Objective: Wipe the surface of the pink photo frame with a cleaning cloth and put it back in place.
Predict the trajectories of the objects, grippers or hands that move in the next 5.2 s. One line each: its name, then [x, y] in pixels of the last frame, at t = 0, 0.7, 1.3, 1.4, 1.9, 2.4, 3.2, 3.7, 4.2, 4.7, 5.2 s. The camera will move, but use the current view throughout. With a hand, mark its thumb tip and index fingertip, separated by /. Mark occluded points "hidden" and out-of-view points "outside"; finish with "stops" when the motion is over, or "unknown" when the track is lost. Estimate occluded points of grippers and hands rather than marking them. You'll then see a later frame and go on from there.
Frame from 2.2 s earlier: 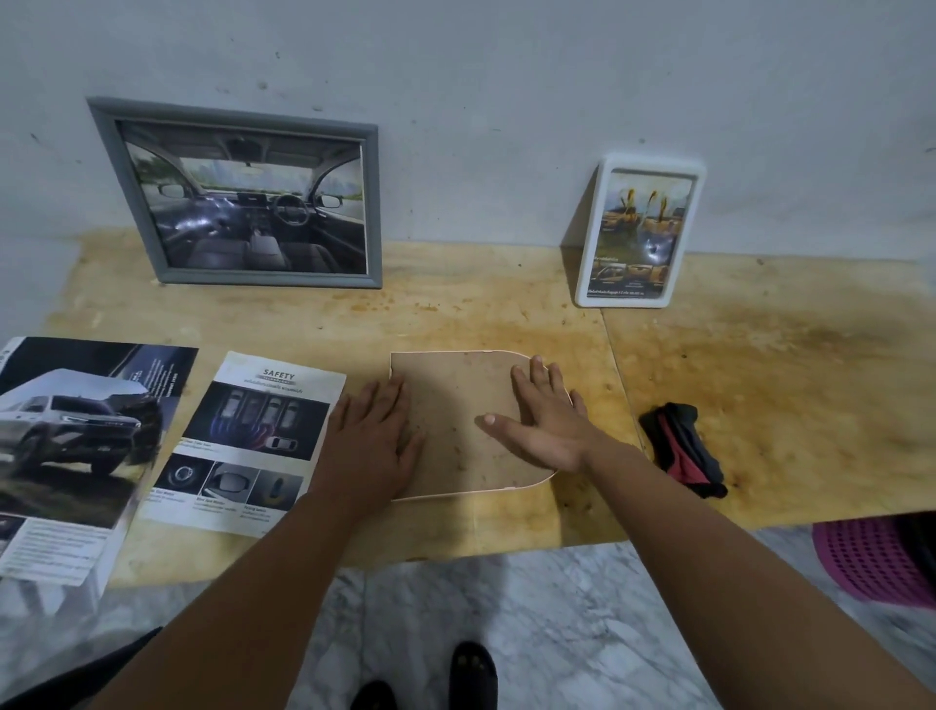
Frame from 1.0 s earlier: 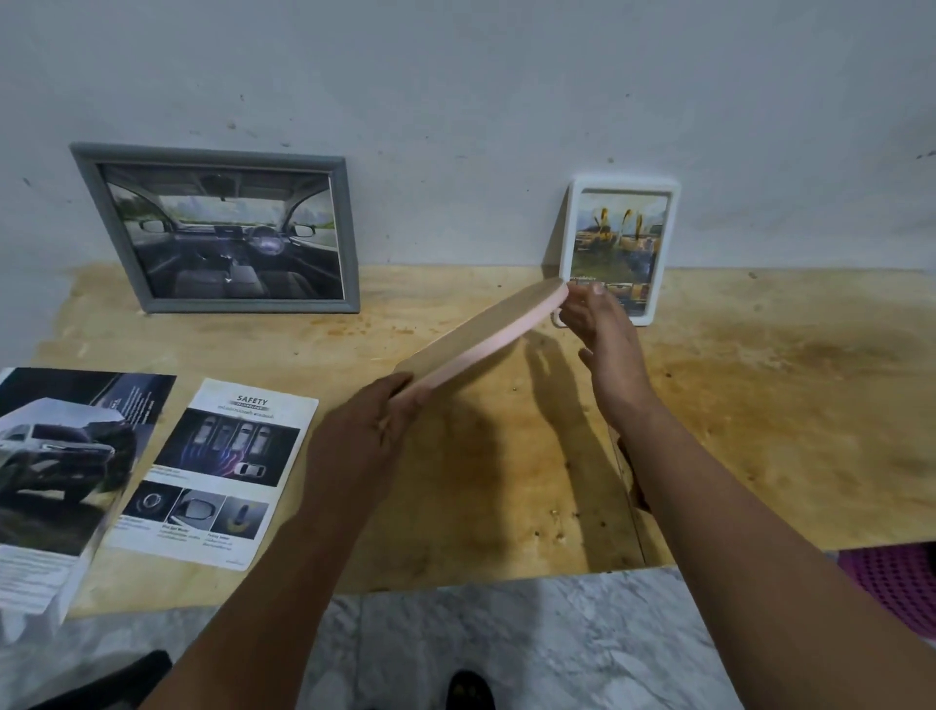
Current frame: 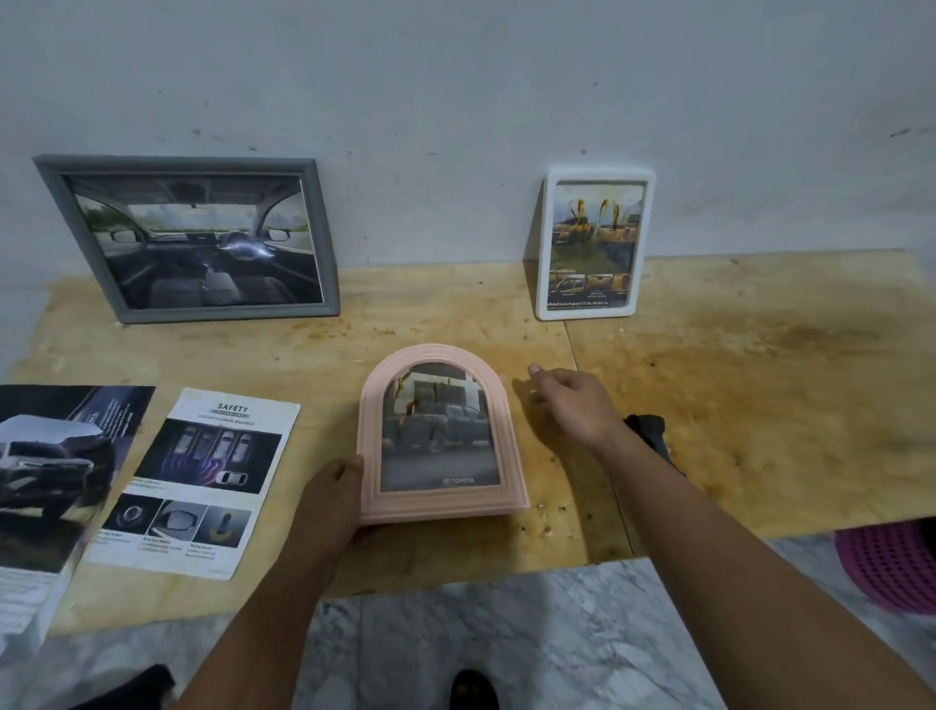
pink arched photo frame: [439, 435] [427, 445] [425, 443] [425, 443] [424, 446] [425, 448] [421, 449] stops
black and red cleaning cloth: [649, 435] [647, 453] [518, 427] [494, 429] [462, 393] [465, 395] [391, 366] [380, 393] [365, 462] [359, 420] [369, 418]
left hand: [352, 457]/[371, 467] [364, 478]/[348, 480] [362, 470]/[343, 439] [364, 470]/[343, 439] [363, 471]/[345, 442] [363, 470]/[346, 441] [392, 495]/[355, 433] [401, 526]/[354, 429] [401, 527]/[349, 424] [403, 532]/[353, 431] [404, 531]/[354, 433]
right hand: [531, 364]/[526, 393] [632, 452]/[644, 439] [526, 416]/[494, 436] [499, 440]/[471, 445] [469, 414]/[456, 416] [471, 416]/[457, 402] [402, 371]/[409, 371] [412, 405]/[409, 381] [407, 456]/[393, 430] [405, 418]/[383, 387] [418, 415]/[397, 388]

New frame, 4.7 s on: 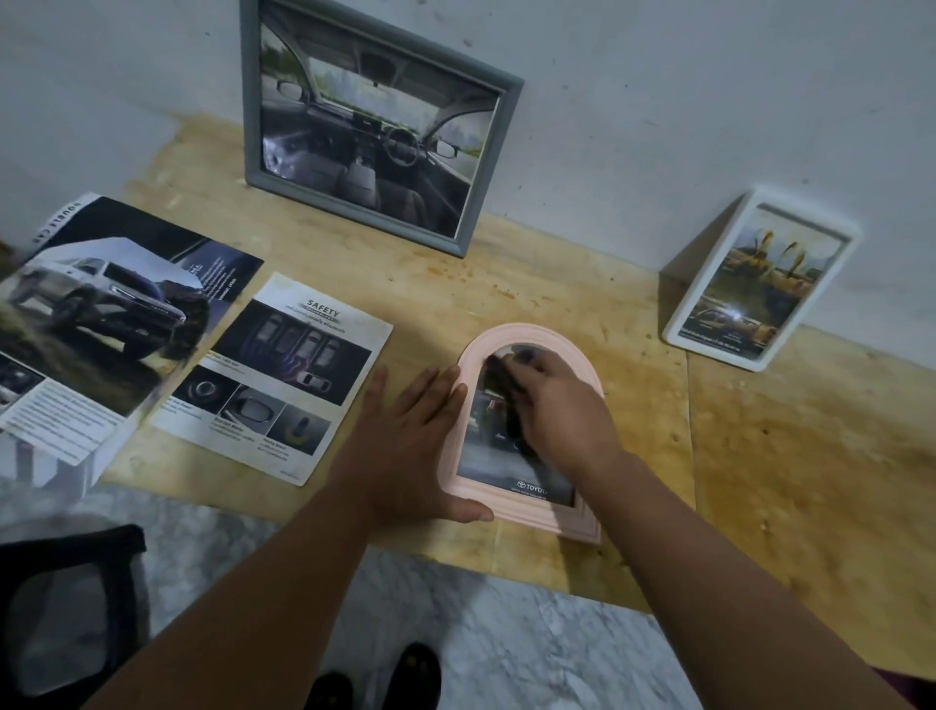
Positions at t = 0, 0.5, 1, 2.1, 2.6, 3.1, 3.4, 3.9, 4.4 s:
black and red cleaning cloth: [505, 381] [513, 386] [499, 424] [488, 420] [498, 397] [533, 361] [486, 388] [504, 383] [494, 390]
right hand: [517, 392]/[503, 351] [531, 394]/[516, 358] [501, 428]/[498, 406] [492, 407]/[482, 410] [507, 386]/[502, 400] [546, 333]/[545, 344] [493, 388]/[483, 377] [515, 390]/[505, 377] [514, 391]/[492, 384]

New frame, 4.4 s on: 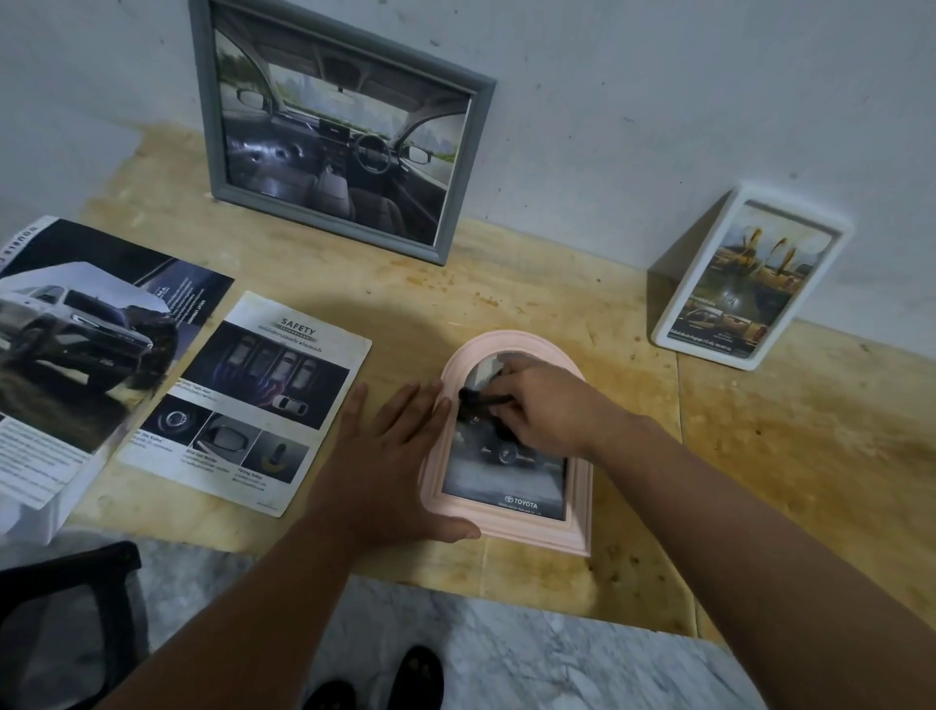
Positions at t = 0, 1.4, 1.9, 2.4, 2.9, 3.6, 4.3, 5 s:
black and red cleaning cloth: [478, 407] [540, 370] [534, 423] [526, 473] [550, 412] [536, 399] [523, 464] [526, 389]
right hand: [499, 408]/[476, 400] [553, 364]/[543, 359] [554, 407]/[539, 412] [537, 474]/[535, 479] [583, 426]/[570, 404] [569, 408]/[558, 388] [541, 445]/[531, 459] [545, 377]/[529, 372]

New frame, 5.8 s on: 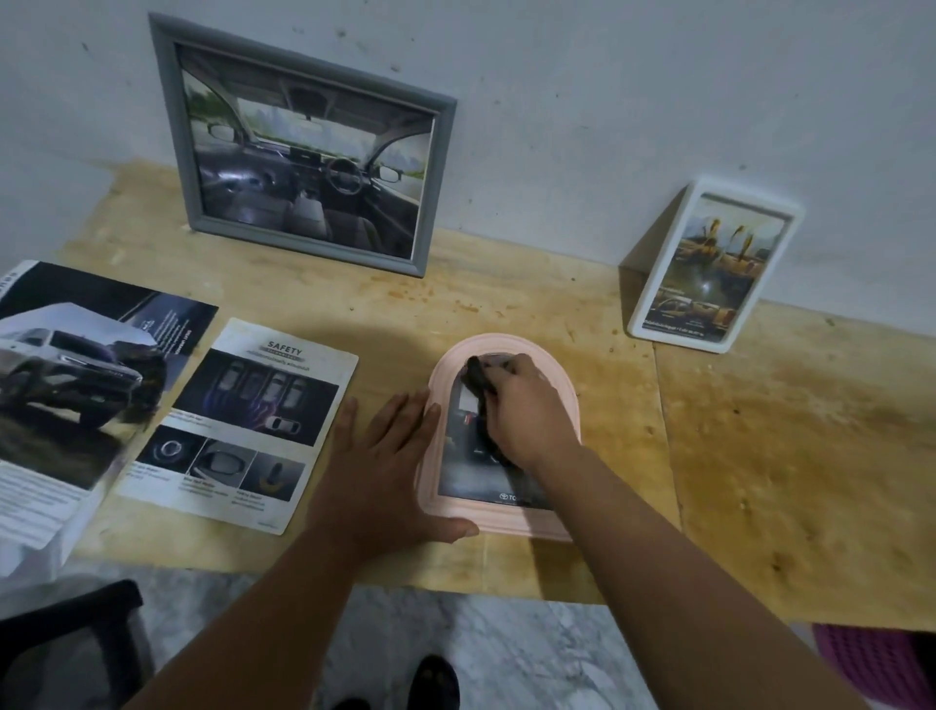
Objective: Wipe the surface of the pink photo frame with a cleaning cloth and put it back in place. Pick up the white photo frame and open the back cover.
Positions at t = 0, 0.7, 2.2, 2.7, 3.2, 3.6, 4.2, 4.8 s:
pink arched photo frame: [499, 436] [497, 432] [510, 426] [571, 218] [550, 214] stops
black and red cleaning cloth: [481, 395] [462, 419] [713, 489] stops
white photo frame: [715, 265] [715, 265] [715, 265] [715, 265] [715, 265] [716, 270] [704, 300] [502, 435]
double-sided picture of excavators and cars: [715, 266] [715, 266] [715, 266] [715, 266] [715, 266] [716, 271] [706, 303] hidden
left hand: [471, 531]/[429, 412] [471, 524]/[428, 411] [516, 408]/[457, 353] [587, 238]/[514, 167] [557, 256]/[514, 199] [697, 283]/[653, 241] [678, 301]/[678, 291] [493, 486]/[522, 449]
right hand: [490, 394]/[480, 376] [476, 435]/[464, 398] [576, 434]/[566, 442] [637, 260]/[637, 245] [632, 278]/[650, 250] [782, 276]/[803, 271] [758, 316]/[717, 318] [629, 398]/[608, 397]

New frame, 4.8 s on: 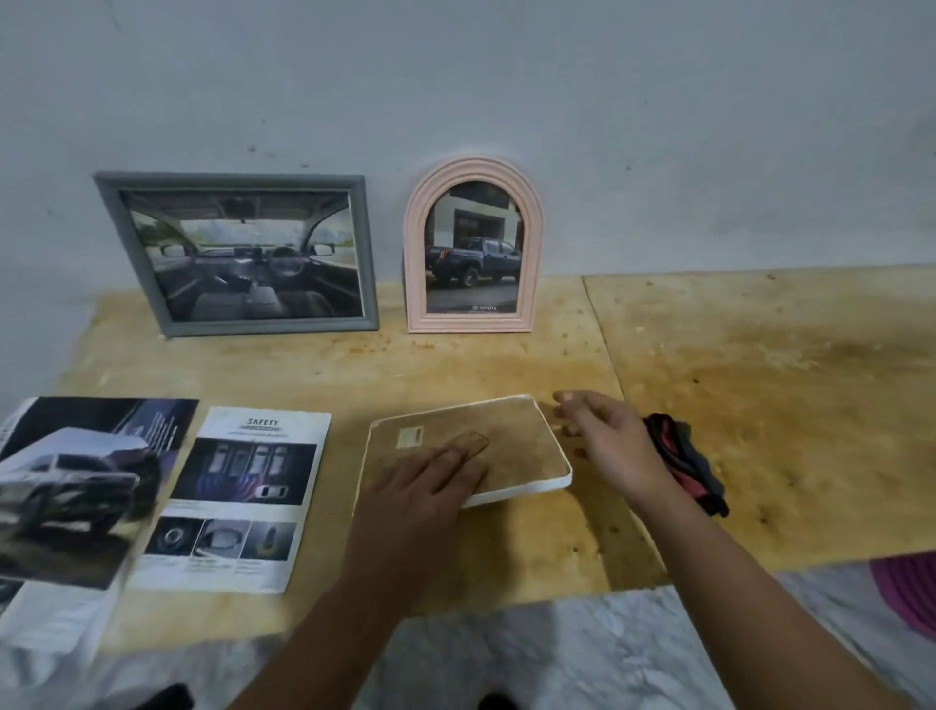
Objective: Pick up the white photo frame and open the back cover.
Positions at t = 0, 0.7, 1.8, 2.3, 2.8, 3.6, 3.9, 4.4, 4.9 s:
white photo frame: [465, 454] [452, 494] stops
brown back cover of the white frame: [465, 451] [452, 494] [452, 489] [452, 489] [453, 490] [450, 488] [448, 487] [460, 486] [466, 486]
left hand: [458, 501]/[481, 461] [436, 575]/[389, 470] [438, 559]/[369, 453] [440, 561]/[372, 458] [439, 565]/[371, 455] [440, 562]/[370, 453] [441, 562]/[368, 450] [445, 555]/[369, 455] [443, 562]/[376, 459]
right hand: [567, 393]/[553, 396] [487, 459]/[516, 421] [505, 420]/[519, 430] [498, 418]/[527, 440] [502, 418]/[530, 432] [504, 429]/[532, 448] [510, 460]/[539, 477] [515, 463]/[548, 479] [537, 463]/[563, 473]

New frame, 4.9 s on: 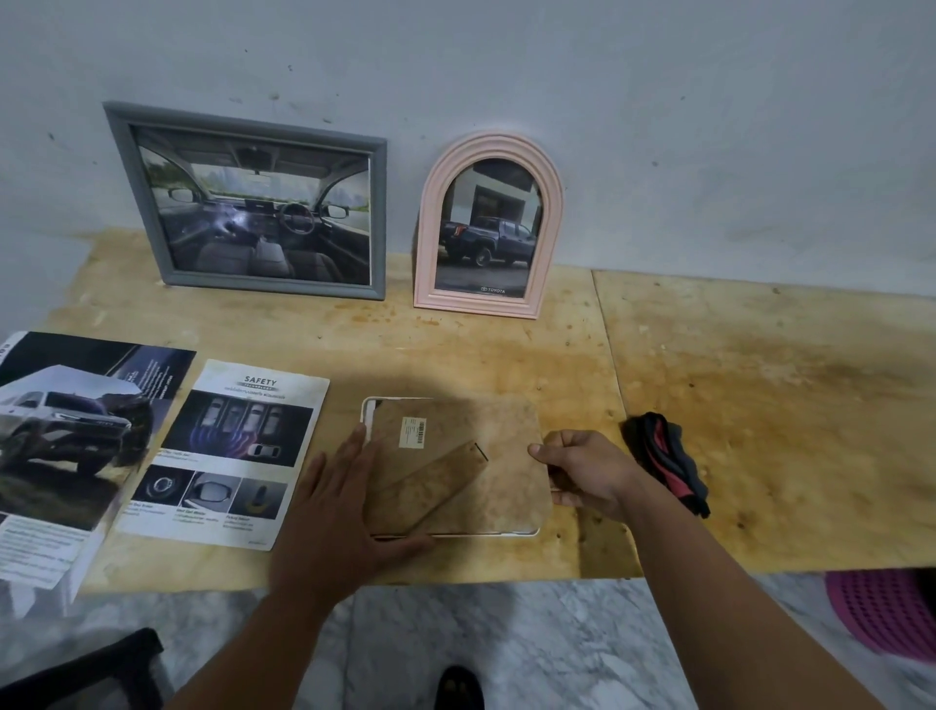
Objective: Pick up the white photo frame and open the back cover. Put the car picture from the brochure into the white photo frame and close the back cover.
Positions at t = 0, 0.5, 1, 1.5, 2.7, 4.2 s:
brown back cover of the white frame: [458, 466] [477, 467] [601, 385] [636, 383] stops
right hand: [530, 450]/[555, 462] [547, 449]/[554, 451] [682, 358]/[681, 379] [711, 365]/[718, 362] [480, 456]/[512, 402] [524, 409]/[519, 376]

